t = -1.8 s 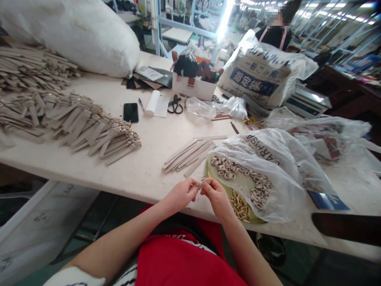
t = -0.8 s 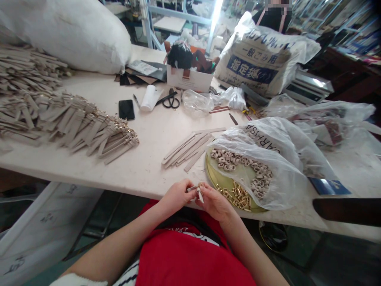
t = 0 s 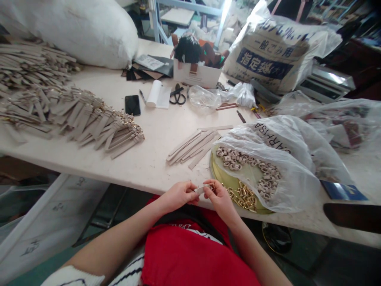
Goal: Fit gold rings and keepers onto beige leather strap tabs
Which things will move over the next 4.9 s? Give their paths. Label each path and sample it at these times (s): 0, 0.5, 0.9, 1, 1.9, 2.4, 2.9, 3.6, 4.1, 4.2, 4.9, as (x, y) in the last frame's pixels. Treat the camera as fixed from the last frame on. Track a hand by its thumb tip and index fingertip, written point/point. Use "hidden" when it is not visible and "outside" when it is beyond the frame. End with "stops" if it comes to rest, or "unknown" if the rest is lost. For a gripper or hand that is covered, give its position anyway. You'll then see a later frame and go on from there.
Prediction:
beige leather strap with gold ring: (198, 191) (196, 193) (196, 198) (196, 199) (196, 187) (193, 175) (186, 176) stops
beige leather strap: hidden hidden hidden hidden hidden hidden (183, 154) (190, 208) (183, 214) (183, 212) (195, 171)
small beige keeper loop: hidden hidden hidden hidden hidden hidden (238, 165) (221, 179) (213, 183) stops
left hand: (199, 196)/(198, 197) (195, 196)/(197, 198) (195, 201)/(197, 204) (195, 201)/(197, 204) (197, 189)/(191, 195) (193, 166)/(189, 162) (184, 159)/(182, 154) (214, 187)/(212, 195) (204, 203)/(213, 199) (203, 199)/(210, 198) (189, 160)/(184, 155)
right hand: (204, 188)/(204, 185) (205, 194)/(202, 192) (204, 197)/(199, 199) (204, 198)/(199, 200) (203, 188)/(200, 184) (204, 183)/(205, 171) (242, 169)/(238, 163) (224, 178)/(220, 175) (215, 183)/(212, 181) stops

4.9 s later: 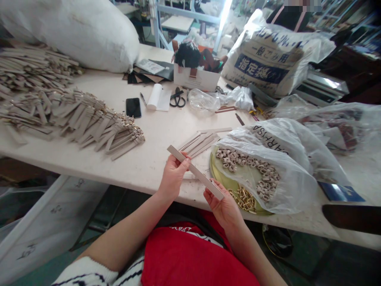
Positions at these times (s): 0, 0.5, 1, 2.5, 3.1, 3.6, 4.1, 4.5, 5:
beige leather strap: (195, 172) (186, 166) (179, 181) (197, 184) (202, 185) stops
gold metal ring: hidden hidden hidden (229, 191) (218, 177) (214, 181) (215, 181) (214, 181) (220, 175)
left hand: (190, 161)/(185, 156) (181, 157)/(175, 158) (204, 178)/(201, 179) (202, 181)/(202, 187) (218, 178)/(213, 181) (212, 181)/(210, 181) (215, 184)/(214, 183) (213, 182)/(210, 183) (206, 183)/(206, 192)
right hand: (213, 185)/(213, 181) (220, 182)/(221, 179) (218, 182)/(217, 179) (234, 192)/(232, 192) (221, 183)/(219, 177) (216, 184)/(215, 178) (215, 186)/(213, 178) (215, 183)/(213, 179) (222, 178)/(223, 173)

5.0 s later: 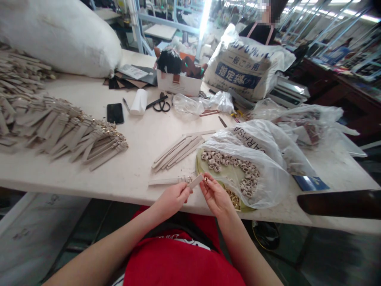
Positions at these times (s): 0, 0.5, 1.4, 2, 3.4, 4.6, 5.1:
gold metal ring: (205, 178) (193, 184) (191, 189) (190, 192) hidden hidden hidden
small beige keeper loop: hidden hidden hidden hidden hidden (227, 169) (204, 184)
left hand: (191, 187)/(192, 196) (198, 191)/(196, 195) (188, 201)/(193, 200) (192, 192)/(190, 202) (196, 191)/(186, 200) (197, 185)/(196, 192) (193, 187)/(191, 196)
right hand: (207, 180)/(208, 175) (199, 185)/(196, 181) (194, 191)/(194, 187) (192, 193)/(192, 192) (197, 194)/(194, 198) (228, 169)/(224, 171) (205, 185)/(203, 184)

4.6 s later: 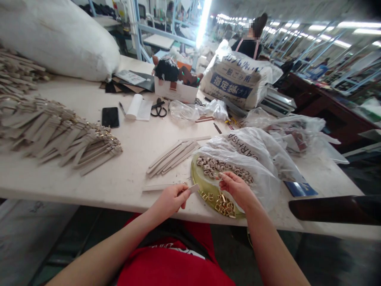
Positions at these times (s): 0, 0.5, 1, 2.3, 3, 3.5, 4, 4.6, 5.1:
beige leather strap: (185, 193) (180, 196) (180, 199) (182, 203) (180, 203) (181, 208) (182, 209) (183, 214) (182, 215)
gold metal ring: hidden hidden hidden hidden hidden (195, 201) (199, 202) (199, 209) (200, 209)
small beige keeper loop: (221, 176) (198, 191) (196, 194) (191, 199) (189, 202) (190, 208) hidden hidden hidden
left hand: (191, 192)/(190, 199) (187, 194)/(185, 203) (187, 196)/(185, 206) (187, 201)/(184, 210) (185, 200)/(182, 197) (186, 208)/(185, 205) (188, 214)/(190, 207) (186, 214)/(188, 214) (188, 213)/(187, 215)
right hand: (221, 175)/(218, 178) (200, 192)/(198, 191) (197, 193)/(194, 188) (192, 198)/(193, 196) (193, 199)/(193, 199) (192, 203)/(192, 205) (192, 202)/(193, 202) (191, 209)/(190, 209) (192, 209)/(190, 210)

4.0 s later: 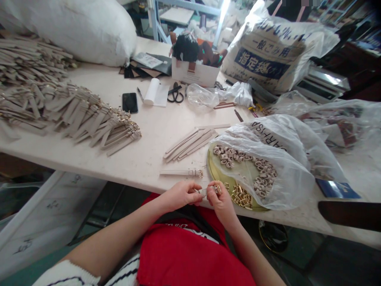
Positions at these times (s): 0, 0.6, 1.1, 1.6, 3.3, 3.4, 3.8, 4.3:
beige leather strap: (199, 193) (200, 197) (200, 198) (198, 187) (182, 172) stops
beige leather strap: hidden hidden hidden hidden (200, 169) (199, 181) (199, 186) (197, 188)
small beige keeper loop: hidden hidden hidden hidden hidden hidden (240, 158) (235, 164)
left hand: (204, 198)/(206, 193) (201, 198)/(203, 199) (204, 198)/(203, 199) (201, 188)/(195, 194) (207, 166)/(208, 164) (207, 169)/(210, 167) (207, 178)/(211, 176) (209, 179)/(213, 184)
right hand: (208, 188)/(209, 188) (207, 194)/(205, 195) (208, 194)/(206, 195) unknown

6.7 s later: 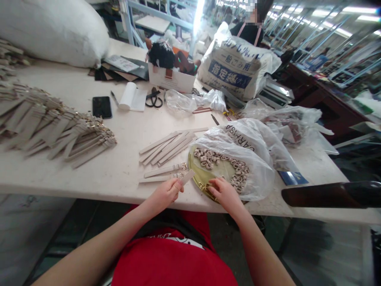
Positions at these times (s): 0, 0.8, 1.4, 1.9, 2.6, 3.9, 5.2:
beige leather strap: (178, 185) (183, 192) (183, 190) (181, 190) (183, 192) (186, 180) (183, 187)
gold metal ring: (208, 186) (208, 183) (195, 182) (185, 188) (186, 190) hidden (182, 186)
small beige keeper loop: hidden hidden hidden hidden hidden (207, 171) (189, 186)
left hand: (182, 181)/(181, 192) (187, 189)/(187, 198) (185, 191)/(183, 197) (186, 190)/(184, 198) (185, 194)/(185, 202) (191, 179)/(189, 189) (184, 191)/(184, 181)
right hand: (211, 187)/(209, 185) (207, 185)/(206, 185) (197, 181)/(194, 178) (192, 186)/(191, 190) (189, 191)/(190, 193) (206, 172)/(207, 176) (191, 185)/(192, 188)

